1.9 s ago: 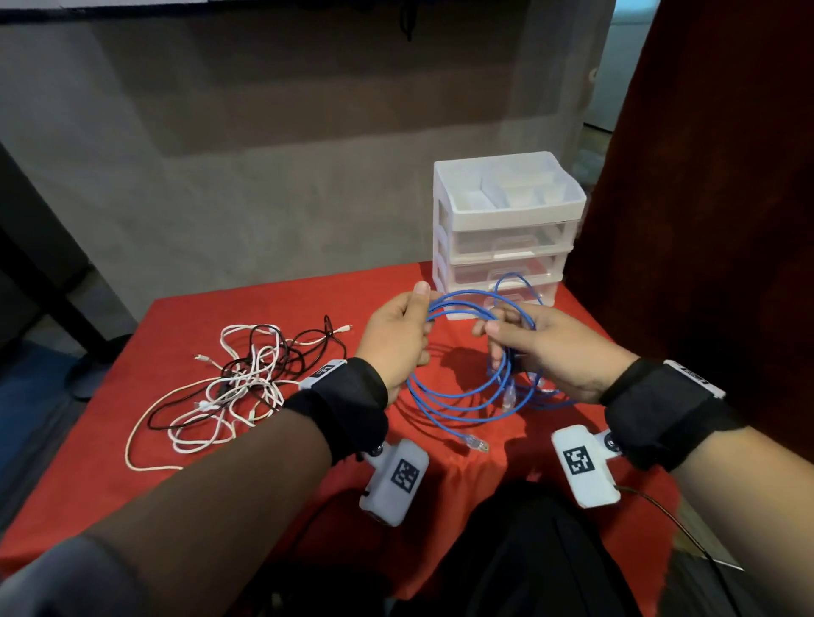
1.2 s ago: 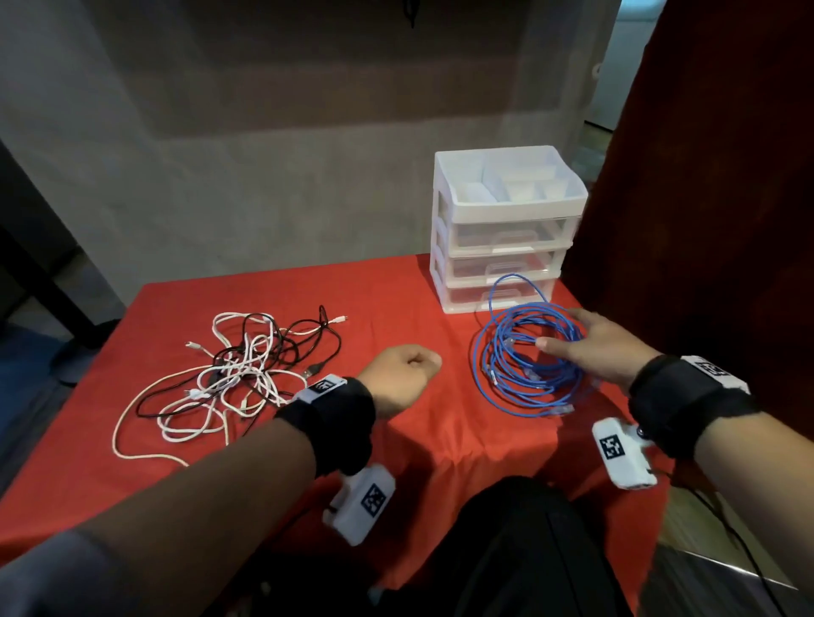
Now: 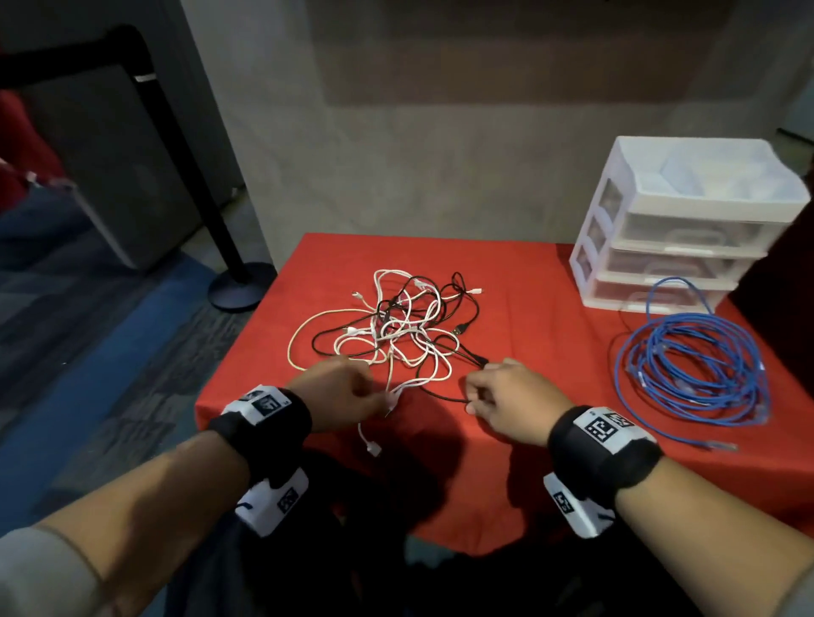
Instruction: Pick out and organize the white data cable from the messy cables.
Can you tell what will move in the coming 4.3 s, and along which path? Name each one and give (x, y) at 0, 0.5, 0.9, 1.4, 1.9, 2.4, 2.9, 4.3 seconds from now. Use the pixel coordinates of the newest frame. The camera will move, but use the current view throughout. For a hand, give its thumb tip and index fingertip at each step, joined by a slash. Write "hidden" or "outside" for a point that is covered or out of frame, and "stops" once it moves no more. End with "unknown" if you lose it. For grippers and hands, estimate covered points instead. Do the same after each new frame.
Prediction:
thin white data cable: (401, 328) (410, 304) (447, 318) (442, 319) (437, 296) (443, 302) (473, 295) (487, 243)
thin black USB cable: (439, 350) (489, 344) (486, 366) stops
cream USB cable: (331, 337) (354, 312) (396, 332) (425, 344) (496, 305) (514, 290) (476, 363) (451, 314)
left hand: (389, 399)/(358, 399) (357, 271)/(339, 282) (435, 306)/(429, 313) (414, 297)/(417, 311) (288, 225)/(299, 233) (288, 260)/(299, 270) (459, 265)/(459, 272) (458, 266)/(464, 268)
right hand: (467, 407)/(479, 403) (549, 374)/(561, 381) (479, 340)/(482, 322) (484, 329)/(483, 334) (563, 304)/(552, 306) (579, 289)/(569, 290) (477, 269)/(467, 284) (537, 222)/(524, 240)

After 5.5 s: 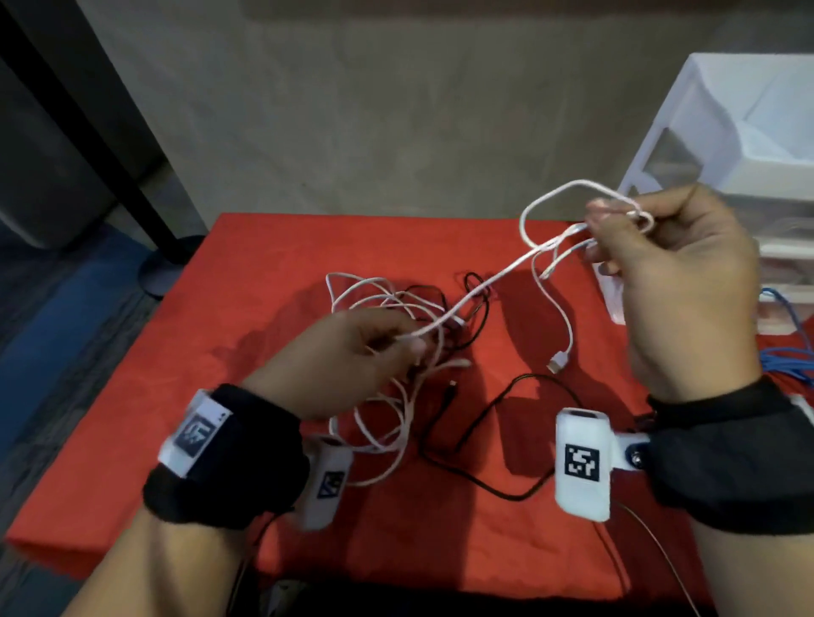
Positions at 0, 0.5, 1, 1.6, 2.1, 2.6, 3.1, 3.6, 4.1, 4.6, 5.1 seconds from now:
thin white data cable: (553, 242) (625, 185) (464, 251) (460, 276) (461, 289) (518, 245) (463, 258) (483, 306) (424, 272) (477, 302) (497, 317)
curled white USB cable: (375, 394) (342, 384) (317, 312) stops
cream USB cable: (401, 407) (361, 379) (313, 296) stops
left hand: (422, 342)/(425, 354) (362, 292)/(363, 297) (451, 250)/(471, 256) (501, 329)/(491, 333) (454, 313)/(463, 317) (391, 260)/(395, 274) (331, 237)/(340, 241) (469, 281)/(472, 333) (401, 267)/(408, 277) (462, 286)/(435, 307) (474, 297)/(469, 302)
right hand: (594, 203)/(614, 213) (672, 177)/(694, 200) (499, 257)/(497, 280) (470, 295)/(490, 288) (473, 303)/(467, 295) (590, 227)/(584, 218) (542, 246)/(548, 250) (523, 249)/(516, 248) (483, 348)/(480, 286) (540, 247)/(540, 286) (527, 253)/(519, 301)

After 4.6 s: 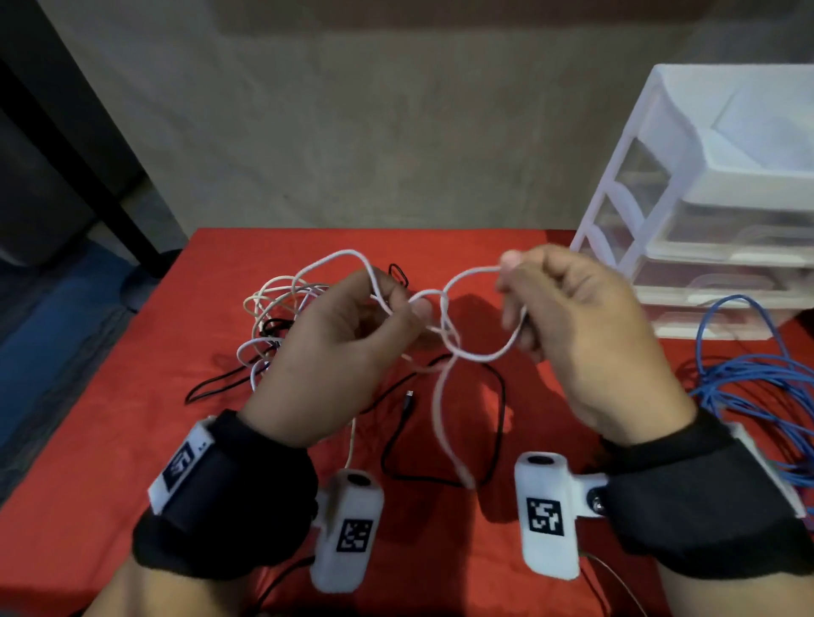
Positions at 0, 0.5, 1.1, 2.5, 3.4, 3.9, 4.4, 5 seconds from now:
thin white data cable: (445, 318) (464, 334) (468, 308) (447, 274) (475, 277) (498, 298) (593, 235) (536, 325)
thin black USB cable: (443, 420) (443, 420) (443, 420) (443, 420) (443, 420) (443, 420) (443, 420) (466, 368)
left hand: (429, 303)/(403, 324) (439, 315)/(436, 319) (413, 304)/(415, 318) (308, 233)/(352, 256) (373, 277)/(363, 310) (458, 317)/(482, 307) (494, 456)/(482, 432) (462, 420)/(458, 417)
right hand: (508, 261)/(509, 300) (494, 267)/(486, 318) (564, 226)/(530, 218) (572, 260)/(555, 254) (672, 234)/(669, 224) (491, 317)/(478, 278) (648, 213)/(618, 200) (576, 304)/(562, 260)

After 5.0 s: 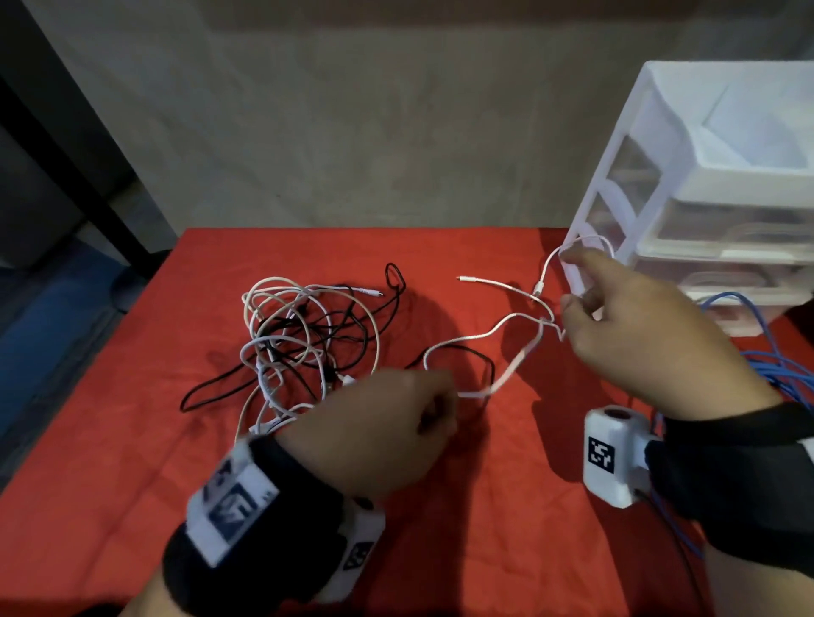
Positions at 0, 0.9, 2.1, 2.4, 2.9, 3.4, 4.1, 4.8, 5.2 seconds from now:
thin white data cable: (528, 324) (521, 364) (521, 364) (521, 364) (521, 364) (521, 364) (521, 364) (513, 324) (526, 319)
thin black USB cable: (455, 369) (491, 323) (528, 225) (516, 244) (459, 266) (396, 261) (226, 245) (212, 272) (248, 243)
left hand: (454, 421)/(450, 417) (451, 319)/(460, 266) (454, 314)/(434, 343) (355, 292)/(341, 320) (480, 309)/(475, 341) (389, 252)/(378, 285) (184, 209)/(190, 236) (217, 328)/(257, 311) (223, 229)/(234, 244)
right hand: (568, 302)/(554, 259) (500, 276)/(472, 285) (502, 253)/(476, 267) (741, 170)/(738, 168) (463, 350)/(442, 362) (399, 337)/(405, 342) (371, 384)/(380, 368) (462, 362)/(489, 365) (461, 360)/(486, 364)

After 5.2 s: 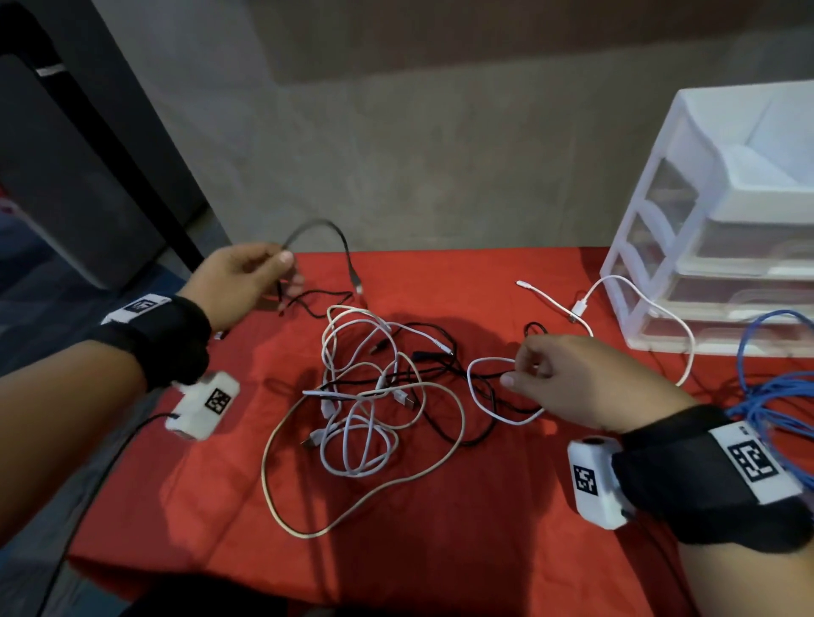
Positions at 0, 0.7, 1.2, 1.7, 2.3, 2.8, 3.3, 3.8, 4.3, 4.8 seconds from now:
thin white data cable: (560, 333) (561, 340) (569, 365) (565, 377) (595, 317) (610, 310) (570, 339) (565, 357) stops
thin black USB cable: (312, 267) (312, 285) (291, 309) stops
thick black cable: (432, 375) (432, 375) (432, 375) (432, 375) (432, 375) (513, 391) (435, 362) (418, 351) (542, 267) (510, 244)
curled white USB cable: (356, 410) (356, 410) (367, 479) (416, 489) stops
cream USB cable: (354, 458) (354, 458) (391, 521) (387, 500) stops
left hand: (290, 255)/(298, 268) (326, 279)/(315, 285) (418, 385)/(435, 359) (440, 513)/(455, 465) (477, 320)/(432, 331) (505, 404)/(513, 386) (447, 278)/(437, 306) (396, 249)/(400, 266) (537, 349)/(543, 302) (416, 228)/(426, 262)
right hand: (501, 374)/(526, 379) (501, 373)/(520, 377) (568, 329)/(558, 339) (554, 395)/(558, 383) (606, 276)/(609, 310) (659, 256)/(635, 292) (587, 307)/(594, 299) (523, 401)/(534, 407) (687, 170)/(674, 226) (762, 163)/(726, 220)

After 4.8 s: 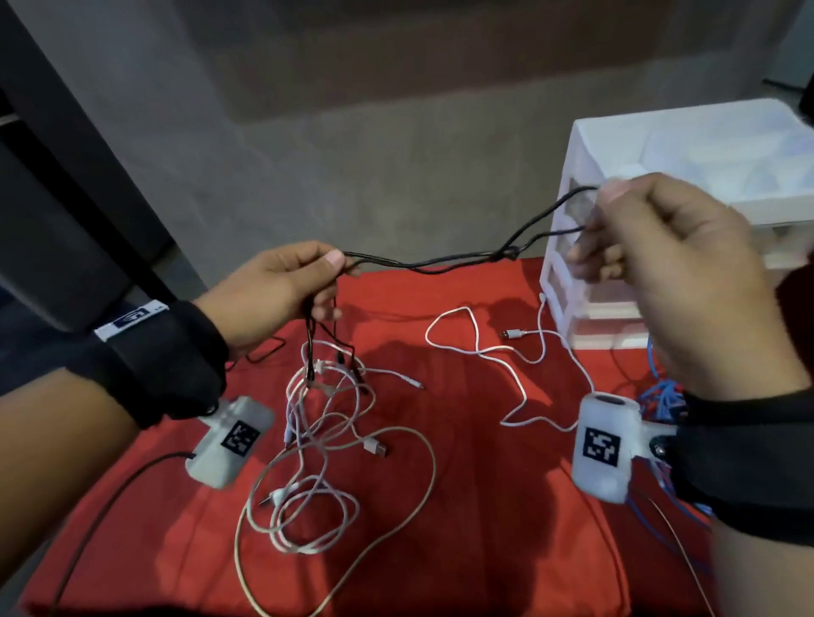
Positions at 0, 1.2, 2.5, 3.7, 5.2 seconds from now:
thick black cable: (426, 265) (334, 231) outside outside (251, 199)
curled white USB cable: (315, 473) (315, 473) (305, 451) (318, 474) (238, 558)
cream USB cable: (341, 509) (341, 509) (378, 454) (351, 475) outside
left hand: (346, 256)/(356, 286) (199, 68)/(217, 123) (372, 394)/(388, 393) (366, 392)/(347, 364) outside/(205, 124)
right hand: (607, 188)/(591, 235) (491, 329)/(503, 353) outside unknown

